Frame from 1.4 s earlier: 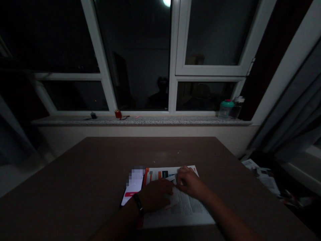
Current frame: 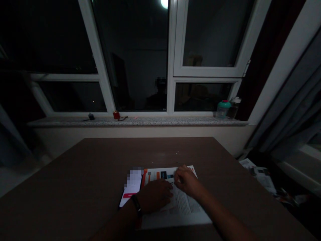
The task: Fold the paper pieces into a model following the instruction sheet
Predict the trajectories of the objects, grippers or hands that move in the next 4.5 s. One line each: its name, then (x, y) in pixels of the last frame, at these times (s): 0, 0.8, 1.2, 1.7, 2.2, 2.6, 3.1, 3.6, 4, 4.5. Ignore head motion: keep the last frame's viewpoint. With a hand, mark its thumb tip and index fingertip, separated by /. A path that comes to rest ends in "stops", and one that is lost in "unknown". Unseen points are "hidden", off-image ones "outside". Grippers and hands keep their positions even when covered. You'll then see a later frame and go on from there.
small folded printed paper piece: (171, 183) (171, 183) (171, 185) (170, 189) stops
small pink and white craft tool: hidden hidden hidden (180, 178) (176, 178) (174, 181) (175, 189) (174, 182) (175, 186) (175, 187)
left hand: (169, 201)/(173, 199) (169, 203)/(173, 199) (168, 204)/(173, 199) (167, 205)/(173, 192) stops
right hand: (178, 182)/(177, 182) (179, 179)/(177, 179) (181, 175)/(179, 176) (183, 181)/(179, 179) (176, 180)/(176, 179) (175, 185)/(176, 183) (176, 197)/(179, 191) (176, 186)/(177, 185) (176, 193)/(179, 190) (177, 194)/(179, 190)

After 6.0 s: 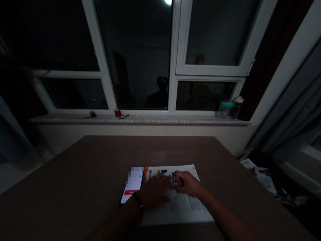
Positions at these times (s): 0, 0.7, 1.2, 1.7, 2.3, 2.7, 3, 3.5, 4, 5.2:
small folded printed paper piece: (172, 189) (172, 187) (170, 183) (171, 184) (171, 183) (170, 187) stops
small pink and white craft tool: (176, 183) (175, 173) (175, 178) (175, 175) (176, 171) (176, 172) (174, 176) (172, 187) (173, 181) (173, 181)
left hand: (168, 203)/(174, 190) (167, 203)/(172, 192) (168, 199)/(168, 196) (170, 197)/(170, 196) (169, 198)/(170, 196) (167, 198)/(172, 189) (166, 197)/(172, 186) (164, 188)/(171, 186) (165, 185)/(168, 188) (166, 193)/(168, 189)
right hand: (177, 188)/(178, 185) (176, 176)/(177, 176) (176, 181)/(178, 181) (177, 183)/(176, 184) (178, 173)/(177, 174) (177, 174)/(178, 176) (176, 180)/(177, 180) (175, 195)/(176, 193) (176, 187)/(176, 186) (177, 187)/(177, 187)

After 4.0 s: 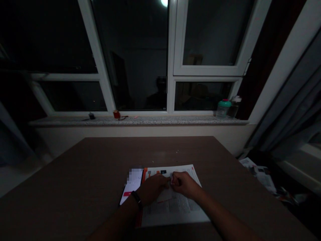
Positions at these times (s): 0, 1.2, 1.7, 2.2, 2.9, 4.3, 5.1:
small folded printed paper piece: (168, 190) (169, 189) (170, 189) (170, 190) (169, 188) (170, 183) (171, 184)
left hand: (165, 186)/(168, 189) (165, 194)/(168, 190) (166, 195)/(169, 189) (166, 197)/(167, 195) (167, 197)/(167, 196) (168, 201)/(173, 192) (168, 201)/(173, 194)
right hand: (175, 187)/(175, 187) (176, 187)/(176, 187) (176, 192)/(176, 190) (176, 188)/(176, 188) (176, 181)/(177, 182) (176, 181)/(175, 182) (177, 178)/(177, 180)

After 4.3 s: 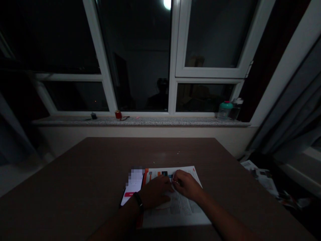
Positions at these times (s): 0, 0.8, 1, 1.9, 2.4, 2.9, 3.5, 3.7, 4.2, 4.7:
small folded printed paper piece: (171, 185) (171, 185) (172, 185) (170, 191) (169, 193) (171, 189) (170, 182) (170, 180) (170, 178) (169, 177)
small pink and white craft tool: (174, 179) (174, 177) (176, 175) (174, 181) (174, 190) (179, 177) (181, 177) (181, 178) hidden hidden
left hand: (168, 202)/(174, 194) (169, 202)/(174, 195) (169, 202)/(174, 195) (166, 197)/(175, 186) (167, 188)/(174, 187) (166, 196)/(174, 187) (165, 198)/(175, 192) (164, 192)/(175, 195) (165, 191)/(171, 191) (166, 191)/(169, 192)
right hand: (177, 183)/(176, 183) (178, 180)/(178, 182) (178, 176)/(178, 179) (177, 187)/(178, 187) (175, 197)/(178, 195) (181, 180)/(180, 179) (186, 178)/(180, 175) (185, 180)/(177, 176) (180, 187)/(174, 184) (178, 189)/(174, 184)

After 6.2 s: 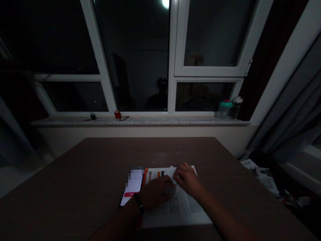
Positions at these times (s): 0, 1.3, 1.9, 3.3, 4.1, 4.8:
left hand: (171, 197)/(177, 189) (170, 193)/(170, 196) (170, 197)/(168, 199) (168, 198)/(171, 198) (167, 202)/(171, 192) (168, 198)/(173, 189)
right hand: (176, 177)/(175, 179) (174, 182)/(170, 177) (174, 185)/(171, 178) (174, 184)/(170, 176) (172, 187)/(170, 175) (173, 188)/(169, 177)

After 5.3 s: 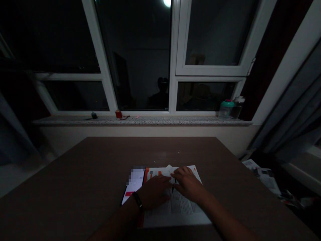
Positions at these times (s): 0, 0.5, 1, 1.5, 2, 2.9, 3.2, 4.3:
small pink and white craft tool: hidden hidden hidden hidden (184, 176) (175, 179) (176, 176) (173, 181)
right hand: (175, 186)/(170, 175) (174, 186)/(169, 175) (173, 184)/(170, 176) (172, 195)/(169, 174) (188, 180)/(183, 174) (176, 184)/(177, 182) (178, 180)/(179, 179) (174, 188)/(177, 187)

